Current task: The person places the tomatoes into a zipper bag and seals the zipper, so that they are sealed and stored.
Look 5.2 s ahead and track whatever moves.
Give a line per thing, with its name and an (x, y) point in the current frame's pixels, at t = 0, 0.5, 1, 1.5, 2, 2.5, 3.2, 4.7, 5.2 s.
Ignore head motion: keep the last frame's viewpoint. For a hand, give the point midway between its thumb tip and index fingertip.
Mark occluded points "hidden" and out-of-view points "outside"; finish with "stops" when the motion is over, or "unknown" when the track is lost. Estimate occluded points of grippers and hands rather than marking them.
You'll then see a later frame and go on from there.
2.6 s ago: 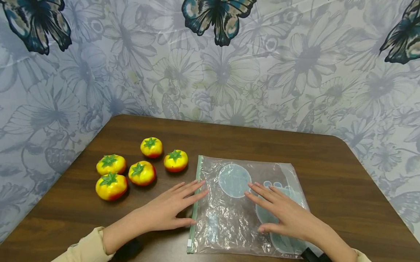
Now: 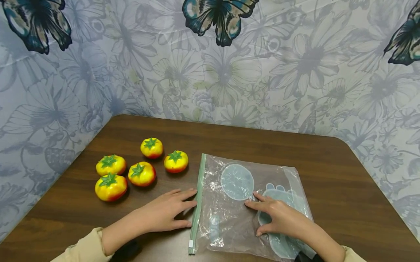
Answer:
left hand: (194, 216) (203, 200) (204, 193) (213, 192) (214, 196) (212, 202) (207, 205) (206, 204) (205, 201)
right hand: (250, 221) (250, 221) (250, 221) (250, 219) (210, 201) (205, 205) (215, 204) (221, 188) (225, 182)

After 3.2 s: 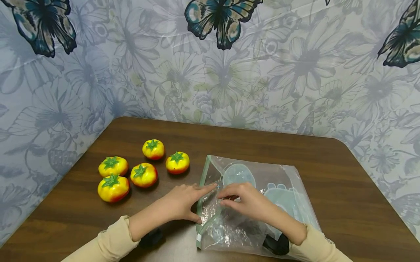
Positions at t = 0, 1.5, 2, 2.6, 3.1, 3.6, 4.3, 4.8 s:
yellow-red tomato: (178, 163) (178, 163) (178, 163) (178, 163) (178, 163) (178, 163) (181, 162) (188, 163)
left hand: (209, 205) (208, 203) (207, 200) (202, 188) (178, 155) (177, 158) (183, 161) (190, 162)
right hand: (217, 203) (223, 188) (226, 182) (225, 183) stops

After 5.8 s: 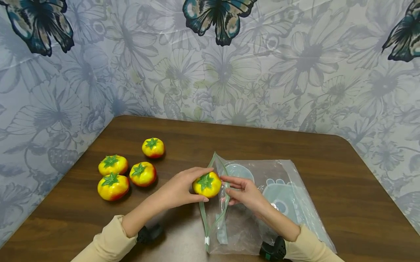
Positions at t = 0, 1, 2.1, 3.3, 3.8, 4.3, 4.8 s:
yellow-red tomato: (207, 185) (205, 193) (209, 193) (224, 189) (231, 186) (236, 185) (237, 185)
left hand: (210, 186) (210, 195) (199, 191) (215, 188) (219, 187) stops

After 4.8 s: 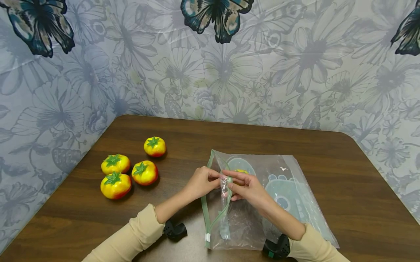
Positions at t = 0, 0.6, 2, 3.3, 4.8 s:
yellow-red tomato: (145, 172) (145, 172) (149, 174) (171, 178) (183, 178)
left hand: (224, 182) (206, 175) (147, 169) (168, 178) (180, 176)

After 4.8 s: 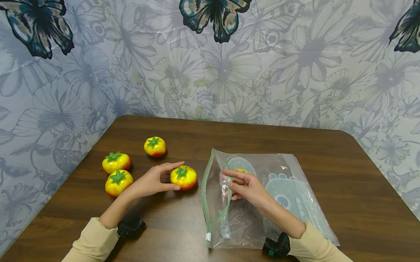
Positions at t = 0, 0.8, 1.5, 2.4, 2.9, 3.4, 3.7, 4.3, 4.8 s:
yellow-red tomato: (183, 178) (192, 181) (200, 187) (208, 192) (213, 192) (216, 188) stops
left hand: (181, 176) (189, 180) (198, 186) (207, 192) (213, 191) (215, 189) (216, 187) (215, 187) (206, 185)

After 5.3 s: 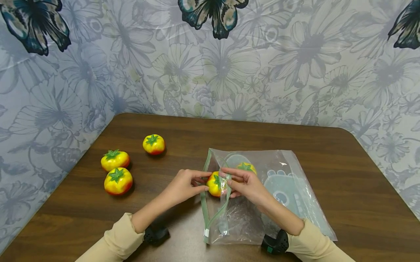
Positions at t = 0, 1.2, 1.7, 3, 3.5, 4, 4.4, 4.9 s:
yellow-red tomato: (219, 184) (233, 181) hidden hidden hidden hidden hidden hidden
left hand: (210, 183) (223, 181) (223, 181) (221, 184) (209, 182) (176, 170) (144, 162) (117, 166)

